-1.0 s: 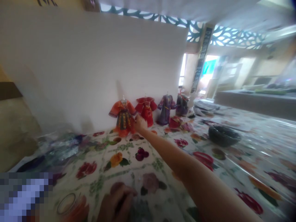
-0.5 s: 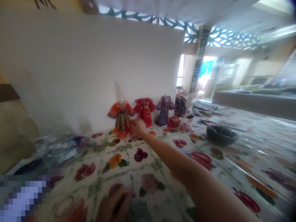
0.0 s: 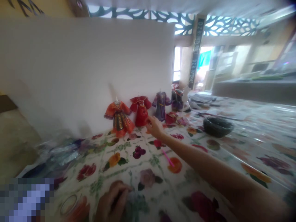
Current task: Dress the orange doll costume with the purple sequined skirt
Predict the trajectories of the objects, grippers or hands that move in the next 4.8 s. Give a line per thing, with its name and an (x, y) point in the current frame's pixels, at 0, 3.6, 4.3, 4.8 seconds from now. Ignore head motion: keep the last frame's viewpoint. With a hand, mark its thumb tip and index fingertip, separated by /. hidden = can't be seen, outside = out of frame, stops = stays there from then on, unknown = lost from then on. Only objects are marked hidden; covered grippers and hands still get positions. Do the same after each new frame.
white miniature mannequin on a stand: hidden (167, 101) (88, 133) (88, 130)
left hand: (128, 189)/(131, 194) (105, 185)/(112, 186) (100, 182)/(100, 184) (96, 182)/(97, 178)
right hand: (148, 124)/(146, 123) (154, 120)/(150, 123) (87, 173)/(90, 173) outside/(139, 188)

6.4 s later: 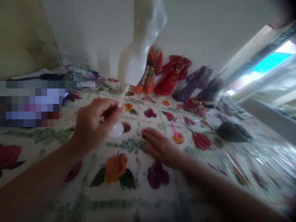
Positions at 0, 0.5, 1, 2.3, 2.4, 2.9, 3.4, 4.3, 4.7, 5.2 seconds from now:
white miniature mannequin on a stand: (138, 46) (138, 43) (144, 45) (139, 46) (140, 46) (140, 49) (137, 48) (135, 53) stops
right hand: (145, 148)/(141, 133) (142, 139)/(141, 123) (136, 142)/(139, 122) (138, 125)/(137, 116) (137, 126)/(136, 116) (141, 132)/(139, 121) (134, 132)/(135, 119) (144, 115)/(139, 114) (141, 118)/(143, 119) (139, 114)/(144, 113)

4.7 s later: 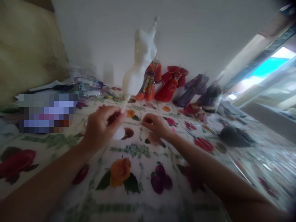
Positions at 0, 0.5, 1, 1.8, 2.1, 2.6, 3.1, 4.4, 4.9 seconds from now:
white miniature mannequin on a stand: (139, 68) (139, 68) (139, 71) (139, 71) (138, 69) (142, 75) (127, 43) (191, 139) (193, 141)
left hand: (124, 115)/(123, 115) (123, 115)/(123, 114) (125, 116)/(123, 115) (125, 116)/(123, 115) (125, 115)/(123, 114) (129, 120)/(127, 117) (122, 105)/(121, 106) (164, 154)/(162, 150) (166, 152)/(165, 149)
right hand: (143, 124)/(145, 124) (141, 120)/(146, 119) (149, 128)/(151, 125) (141, 117)/(147, 118) (143, 118)/(140, 118) (162, 126)/(161, 130) (168, 143)/(166, 147) (163, 152)/(160, 153) unknown

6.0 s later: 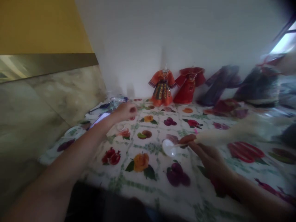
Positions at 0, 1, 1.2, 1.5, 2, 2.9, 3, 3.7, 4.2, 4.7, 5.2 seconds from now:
white miniature mannequin on a stand: (234, 135) (225, 139) (224, 139) (223, 140) (218, 140) (222, 141) (222, 141) (224, 139) (227, 139) (228, 139) (229, 140)
left hand: (138, 115)/(136, 114) (134, 125)/(129, 122) (135, 126)/(130, 122) (140, 122)/(134, 118) unknown
right hand: (189, 142)/(183, 143) (190, 143)/(187, 148) (190, 143)/(185, 147) (190, 144)/(186, 147) (190, 146)/(186, 145) (190, 144)/(187, 150) (189, 144)/(186, 149) (189, 143)/(183, 146) stops

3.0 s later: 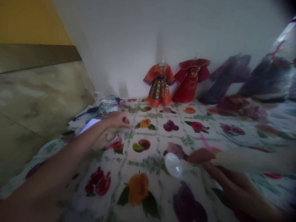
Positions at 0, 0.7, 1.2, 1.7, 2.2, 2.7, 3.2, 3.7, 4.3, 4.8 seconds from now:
white miniature mannequin on a stand: (252, 162) (258, 163) (264, 163) (267, 164) (271, 167) (259, 169) (248, 158) (241, 169) (150, 109) (132, 111)
left hand: (131, 128)/(125, 123) (131, 125)/(125, 123) (134, 127)/(127, 124) (136, 131)/(128, 127) (139, 123)/(132, 122) (140, 123)/(134, 124) (169, 136)/(167, 133) (211, 177)/(219, 174) (158, 130)/(152, 122) (151, 135)/(149, 134)
right hand: (202, 164)/(196, 167) (203, 166)/(193, 166) (203, 166)/(192, 164) (203, 165)/(191, 164) (204, 167)/(192, 166) (205, 172)/(195, 169) (210, 171)/(196, 169) (205, 184)/(201, 181) (192, 175)/(183, 171) (190, 171)/(179, 167)

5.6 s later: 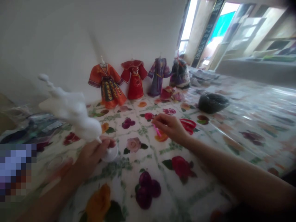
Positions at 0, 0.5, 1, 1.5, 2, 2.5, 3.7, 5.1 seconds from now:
white miniature mannequin on a stand: (78, 120) (80, 115) (80, 114) (85, 111) (100, 114) (102, 115) (91, 119) (88, 123)
thin pink stick: (157, 130) (152, 127) (152, 126) (152, 125) (153, 125) (154, 121) (152, 127) (152, 129)
left hand: (108, 141)/(112, 143) (112, 144)/(111, 142) (110, 150)/(111, 146) (110, 151)/(112, 147) (111, 150)/(113, 146) (111, 148)/(111, 144) (111, 145)/(110, 142) (110, 146)/(110, 145)
right hand: (153, 122)/(154, 125) (151, 127)/(152, 122) (156, 129)/(152, 123) (157, 128)/(154, 126) (156, 127)/(154, 125) (157, 125)/(153, 122) (156, 128)/(153, 128) (154, 129)/(153, 130)

